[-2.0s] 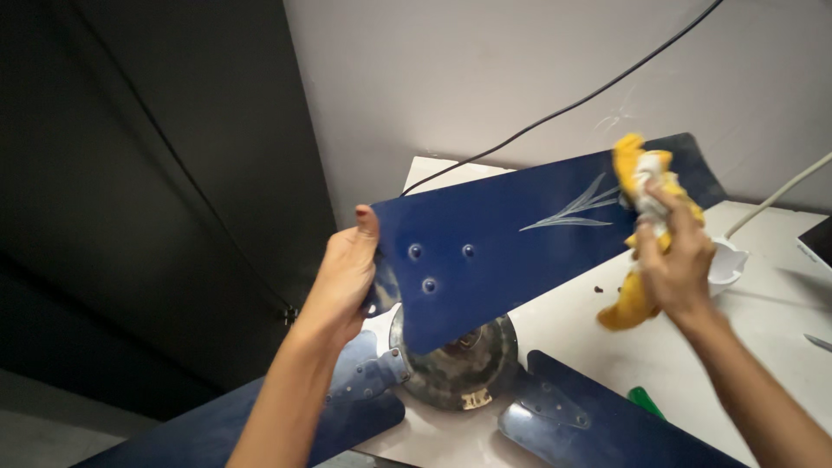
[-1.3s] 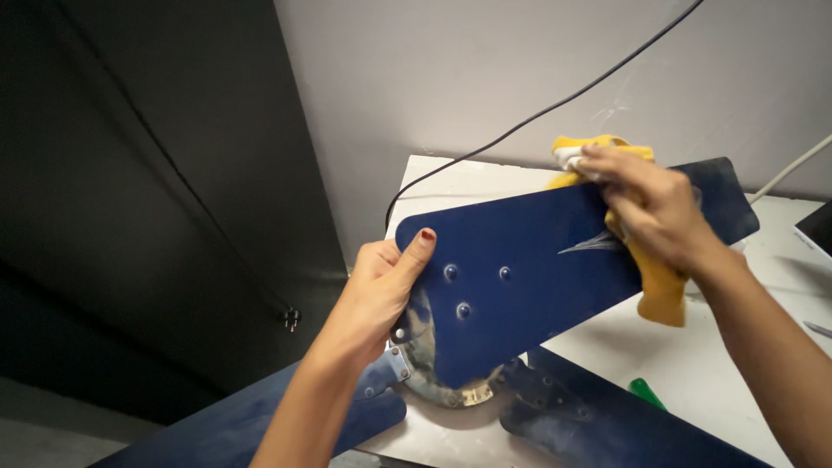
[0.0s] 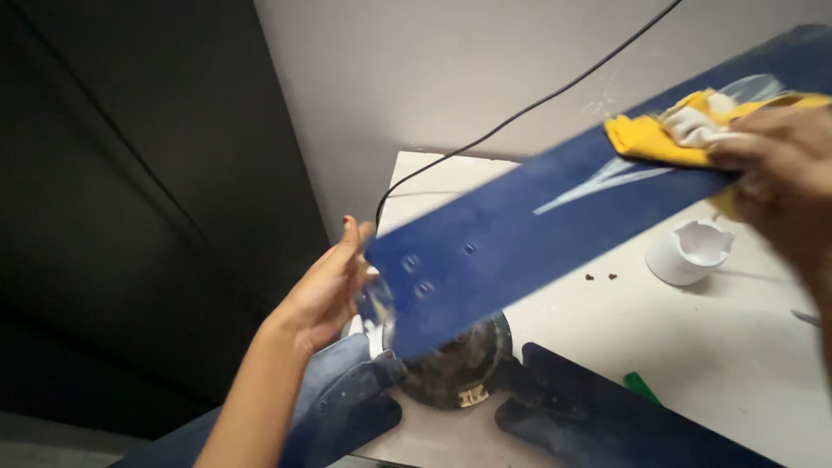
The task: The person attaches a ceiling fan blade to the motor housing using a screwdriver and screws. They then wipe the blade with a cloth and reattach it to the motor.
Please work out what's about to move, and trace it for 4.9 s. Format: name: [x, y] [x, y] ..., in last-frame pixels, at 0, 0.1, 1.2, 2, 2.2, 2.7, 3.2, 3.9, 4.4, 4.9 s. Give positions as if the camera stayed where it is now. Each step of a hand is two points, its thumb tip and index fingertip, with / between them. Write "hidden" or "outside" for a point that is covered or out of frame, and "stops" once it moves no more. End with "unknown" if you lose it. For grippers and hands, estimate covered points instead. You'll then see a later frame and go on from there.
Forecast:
detached blue fan blade: [578, 208] [606, 233] [555, 174] [528, 197] [480, 227] [434, 239] [488, 217] [536, 212] [504, 202] [499, 208]
yellow and white cloth: [695, 134] [719, 143] [440, 186] [541, 189] [674, 212] [810, 361] [738, 331] stops
fan motor housing with two blue blades: [452, 351] [452, 351] [452, 351] [452, 351] [452, 351] [452, 351] [452, 351] [431, 327] stops
left hand: [352, 214]/[375, 227] [350, 238]/[397, 219] [389, 222]/[405, 233] [327, 247]/[353, 256] [302, 260]/[333, 274] [262, 291]/[265, 315] [357, 296]/[369, 297] [447, 316]/[440, 270] [450, 308]/[448, 273] [449, 297]/[447, 283]
right hand: [722, 171]/[720, 157] [732, 165]/[727, 139] [440, 241]/[426, 192] [571, 240]/[549, 201] [694, 190]/[691, 162] [826, 318]/[807, 294] [563, 283]/[535, 275] [556, 242]/[548, 241] [517, 231]/[514, 224] [521, 231]/[514, 227]

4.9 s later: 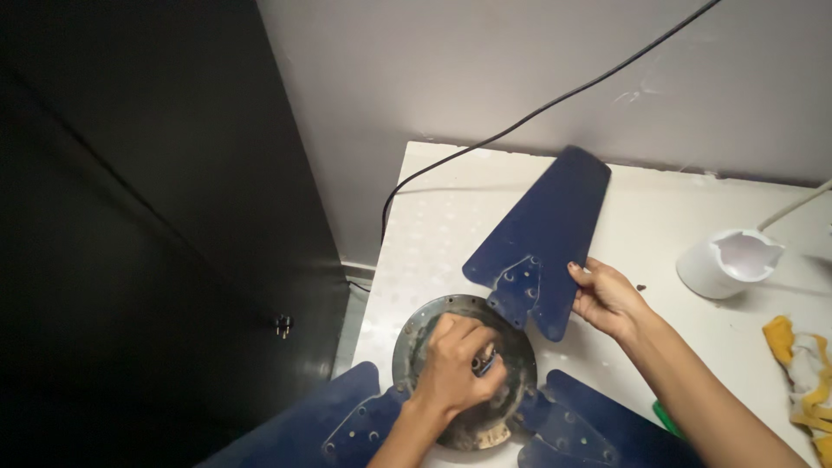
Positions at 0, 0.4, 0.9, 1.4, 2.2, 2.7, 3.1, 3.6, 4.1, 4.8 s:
detached blue fan blade: [546, 234] [538, 234] [550, 238] [539, 287] [477, 221] [468, 224] [469, 226] [472, 221] stops
fan motor housing with two blue blades: [464, 372] [476, 379] [475, 371] [479, 364] [485, 370] [485, 370] [487, 379] [486, 375] [493, 379] [496, 354]
left hand: [497, 358]/[494, 339] [508, 365]/[508, 346] [507, 357]/[507, 336] [476, 345]/[478, 322] [435, 282]/[448, 300] [441, 275]/[449, 278] [439, 274]/[447, 274] [446, 276]/[455, 275] [446, 278]/[454, 276] [454, 280]/[458, 277]
right hand: [572, 263]/[562, 256] [555, 264]/[551, 253] [585, 261]/[573, 251] [581, 274]/[567, 272] [513, 230]/[498, 225] [514, 245]/[497, 251] [497, 298]/[485, 301] [501, 304]/[493, 309] [499, 320]/[487, 326] [506, 313]/[492, 311]

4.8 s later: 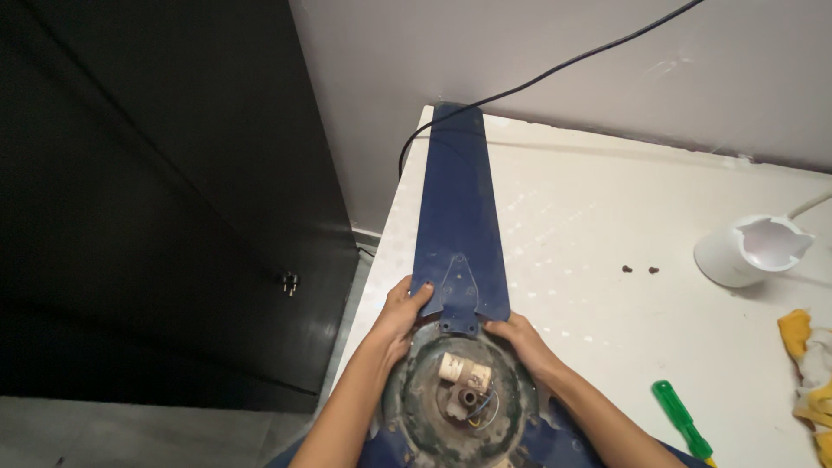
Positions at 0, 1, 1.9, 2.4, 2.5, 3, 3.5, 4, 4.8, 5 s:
detached blue fan blade: [459, 214] [464, 219] [479, 267] [412, 203] [418, 202] [424, 194] stops
fan motor housing with two blue blades: [464, 396] [449, 420] stops
left hand: [432, 283]/[437, 278] [446, 300]/[447, 286] [455, 375]/[459, 362] [403, 291]/[408, 279] [405, 289]/[412, 280] [404, 291]/[409, 278] [404, 291]/[406, 278] [403, 291]/[402, 275] [406, 294]/[408, 281] [404, 295]/[407, 282]
right hand: [488, 323]/[474, 316] [507, 293]/[496, 284] [560, 339]/[538, 325] [467, 263]/[455, 255] [469, 266]/[460, 258] [471, 276]/[464, 265] stops

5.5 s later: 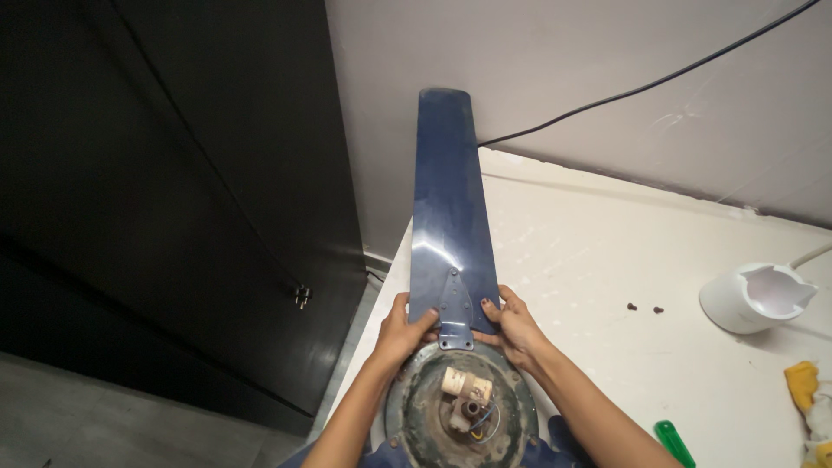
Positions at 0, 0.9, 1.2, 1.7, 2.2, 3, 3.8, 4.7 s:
left hand: [435, 312]/[421, 295] [456, 332]/[416, 296] [457, 328]/[416, 296] [446, 315]/[418, 296] [443, 315]/[418, 296] [455, 326]/[417, 293] [453, 320]/[417, 291] [460, 331]/[415, 291]

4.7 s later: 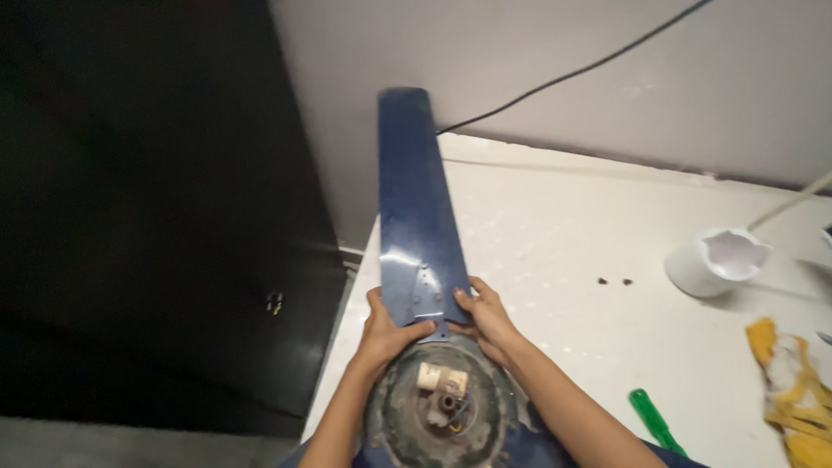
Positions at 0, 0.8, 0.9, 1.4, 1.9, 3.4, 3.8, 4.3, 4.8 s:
detached blue fan blade: [417, 211] [419, 224] [415, 224] [408, 214] [395, 208] [387, 219] [385, 223] [386, 209] [386, 208]
small dark screw: [628, 282] [637, 284] [615, 287] [479, 303] [413, 311] hidden hidden hidden hidden
left hand: [435, 325]/[388, 288] [432, 325]/[388, 295] [427, 324]/[383, 292] [426, 313]/[377, 280] [423, 311]/[372, 280] [422, 307]/[373, 284] [420, 306]/[372, 284] [420, 307]/[369, 280] [414, 301]/[372, 280]
right hand: [458, 290]/[454, 278] [638, 305]/[626, 290] [638, 304]/[631, 298] [492, 311]/[485, 301] [438, 317]/[427, 311] stops

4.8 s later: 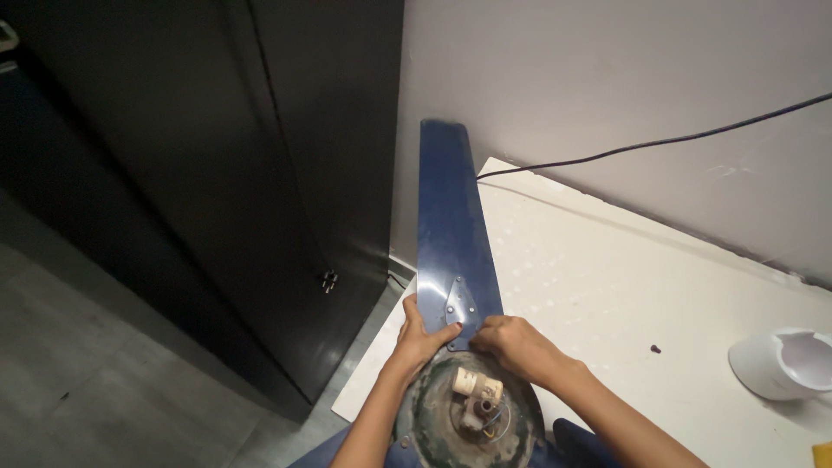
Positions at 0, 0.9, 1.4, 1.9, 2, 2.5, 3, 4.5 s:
detached blue fan blade: [454, 231] [453, 226] [453, 226] [449, 231] [450, 223] [450, 230] [445, 249] [439, 252]
small dark screw: hidden hidden [484, 323] [495, 295] [494, 294] [490, 292] [491, 284] hidden
left hand: [459, 327]/[422, 296] [457, 327]/[422, 294] [458, 326]/[424, 294] [455, 327]/[422, 297] [455, 329]/[422, 297] [457, 325]/[424, 299] [438, 311]/[422, 297] [424, 309]/[420, 297]
right hand: [483, 348]/[473, 342] [486, 347]/[475, 339] [490, 323]/[487, 317] [494, 298]/[490, 293] [495, 299]/[490, 293] [491, 299]/[488, 293] [489, 291]/[486, 287] [499, 361]/[481, 345]

